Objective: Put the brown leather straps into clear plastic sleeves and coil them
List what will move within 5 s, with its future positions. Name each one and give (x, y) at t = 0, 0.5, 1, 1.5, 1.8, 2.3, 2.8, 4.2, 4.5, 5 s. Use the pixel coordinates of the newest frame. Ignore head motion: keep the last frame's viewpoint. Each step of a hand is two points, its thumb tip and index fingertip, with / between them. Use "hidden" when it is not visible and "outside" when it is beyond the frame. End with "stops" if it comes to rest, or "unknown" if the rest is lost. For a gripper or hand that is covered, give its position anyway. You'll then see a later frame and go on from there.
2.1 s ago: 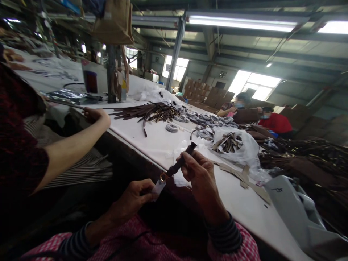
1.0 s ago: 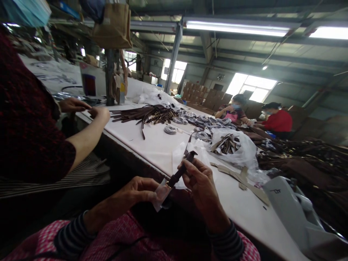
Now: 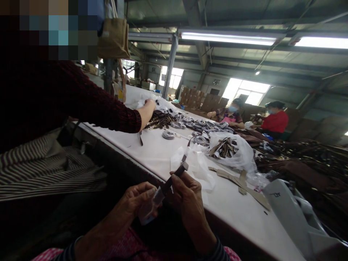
brown leather strap with buckle: (179, 172) (170, 181) (175, 168) (186, 161) (197, 156) (198, 158) (205, 159) (203, 160) stops
clear plastic sleeve: (150, 207) (128, 229) (134, 209) (151, 195) (159, 202) (159, 202) (154, 200) (162, 198) (161, 205) (164, 206)
left hand: (157, 190)/(158, 196) (144, 215)/(145, 209) (150, 209)/(150, 203) (169, 194)/(166, 188) (173, 202)/(175, 182) (172, 210)/(174, 193) (164, 206)/(160, 200) (180, 210)/(167, 206) (171, 227)/(162, 221) (184, 213)/(171, 208)
right hand: (173, 176)/(170, 176) (172, 175)/(166, 181) (166, 171)/(166, 175) (178, 163)/(179, 171) (194, 154)/(194, 160) (196, 158)/(193, 161) (203, 157)/(200, 157) (197, 162)/(194, 167) (195, 167)/(190, 168) (196, 165)/(194, 172)

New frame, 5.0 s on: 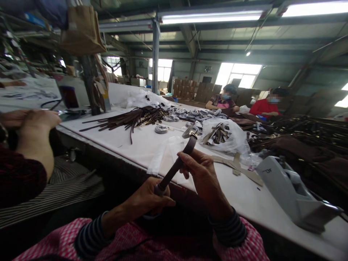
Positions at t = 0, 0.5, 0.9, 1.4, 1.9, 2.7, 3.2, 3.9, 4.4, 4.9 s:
brown leather strap with buckle: (188, 148) (196, 151) (195, 154) (197, 156) (195, 157) (196, 158) (206, 170) (189, 167) (178, 172) (174, 171)
clear plastic sleeve: (156, 199) (157, 206) (154, 205) (150, 210) (152, 208) (159, 203) (157, 197) (159, 196) (142, 223) (141, 216)
left hand: (175, 202)/(164, 200) (168, 211)/(173, 191) (163, 194)/(169, 199) (156, 229)/(146, 223) (155, 230)/(148, 226) (175, 220)/(162, 214) (171, 203)/(162, 200) (174, 204)/(166, 209) (181, 210)/(172, 206) (179, 197)/(182, 182)
right hand: (181, 154)/(180, 161) (187, 160)/(184, 162) (186, 163)/(183, 166) (188, 170)/(183, 170) (186, 173)/(180, 174) (184, 180)/(181, 180) (189, 204)/(186, 198) (169, 189)/(170, 187) (179, 169)/(174, 168) (174, 175)/(174, 175)

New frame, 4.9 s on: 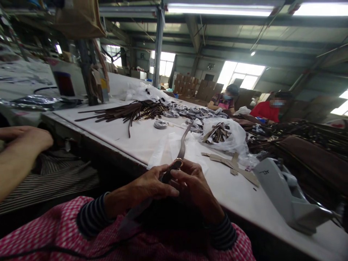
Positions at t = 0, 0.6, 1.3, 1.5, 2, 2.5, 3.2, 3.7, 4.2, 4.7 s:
brown leather strap with buckle: (173, 168) (176, 172) (174, 174) (174, 175) (173, 176) (172, 176) (172, 179) (173, 178) (169, 179) (169, 182)
clear plastic sleeve: (137, 212) (152, 197) (152, 197) (152, 198) (150, 206) (151, 195) (152, 203) (156, 197) (155, 196) (158, 194)
left hand: (178, 194)/(180, 179) (161, 211)/(156, 217) (162, 203)/(150, 215) (162, 204)/(149, 214) (164, 192)/(164, 208) (164, 194)/(158, 201) (162, 215)/(152, 222) (168, 205)/(155, 219) (172, 200)/(160, 212) (174, 200)/(168, 206)
right hand: (173, 172)/(173, 171) (182, 165)/(180, 164) (182, 158)/(179, 167) (182, 158)/(182, 165) (181, 160)/(179, 166) (187, 156)/(186, 163) (184, 159)/(182, 163) (181, 163)/(179, 167) (175, 165)/(174, 169) (172, 176)/(173, 178)

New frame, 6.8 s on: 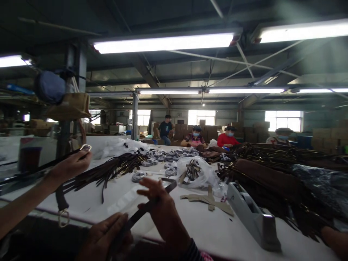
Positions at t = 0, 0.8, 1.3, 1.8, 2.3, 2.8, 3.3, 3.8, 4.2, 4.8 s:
brown leather strap with buckle: (140, 212) (134, 204) (145, 189) (130, 189) (141, 191) (142, 195) (168, 193) (162, 184) (159, 182) (155, 194)
clear plastic sleeve: (122, 232) (121, 216) (129, 213) (129, 196) (140, 196) (141, 199) (168, 196) (162, 187) (159, 185) (155, 196)
left hand: (133, 212)/(130, 236) (134, 193)/(135, 196) (132, 202)/(128, 223) (148, 123)/(152, 127) (156, 134)/(157, 137) (160, 137)/(157, 135) (139, 143)/(139, 141) (144, 138)/(146, 136) (149, 144)/(145, 146) (132, 154)/(133, 153)
right hand: (159, 181)/(145, 181) (159, 172)/(145, 180) (179, 129)/(171, 137) (147, 107)/(135, 116) (151, 120)/(137, 128) (155, 136)/(147, 143) (153, 150)/(162, 162) (146, 138)/(155, 151) (142, 142)/(149, 157) (151, 170)/(153, 182)

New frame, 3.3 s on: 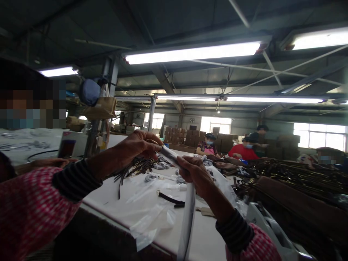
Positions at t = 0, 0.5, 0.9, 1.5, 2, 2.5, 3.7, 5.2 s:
brown leather strap with buckle: (190, 203) (185, 193) (182, 190) (177, 201) (176, 203) (175, 206) (173, 195) (185, 227)
clear plastic sleeve: (190, 206) (185, 195) (182, 193) (177, 203) (176, 205) (175, 207) (173, 195) (185, 227)
left hand: (164, 148)/(163, 146) (169, 144)/(170, 142) (173, 150)/(168, 152) (156, 158)/(157, 158) (161, 161)/(158, 163) (158, 163)/(155, 166) unknown
right hand: (176, 157)/(183, 169) (171, 144)/(177, 157) (167, 148)/(171, 162) (171, 176)/(172, 188) (165, 162)/(169, 173) (164, 166)/(166, 178) (174, 195)/(171, 193) (166, 230)/(169, 221)

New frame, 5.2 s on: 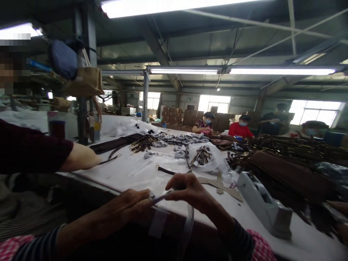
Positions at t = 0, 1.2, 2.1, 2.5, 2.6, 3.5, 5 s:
brown leather strap with buckle: (182, 194) (194, 188) (176, 174) (175, 167) (175, 162) (175, 166) (181, 176)
clear plastic sleeve: (182, 194) (194, 188) (176, 174) (175, 167) (175, 162) (175, 166) (181, 176)
left hand: (152, 200)/(147, 212) (163, 177)/(153, 185) (169, 163)/(165, 168) (171, 163)/(160, 178) (172, 156)/(165, 173) (166, 157)/(151, 165) (179, 187)/(177, 181)
right hand: (163, 198)/(166, 190) (171, 172)/(172, 168) (175, 175)/(170, 175) (173, 159)/(173, 157) (182, 155)/(177, 153) (190, 164)/(191, 176) (186, 181)/(185, 183)

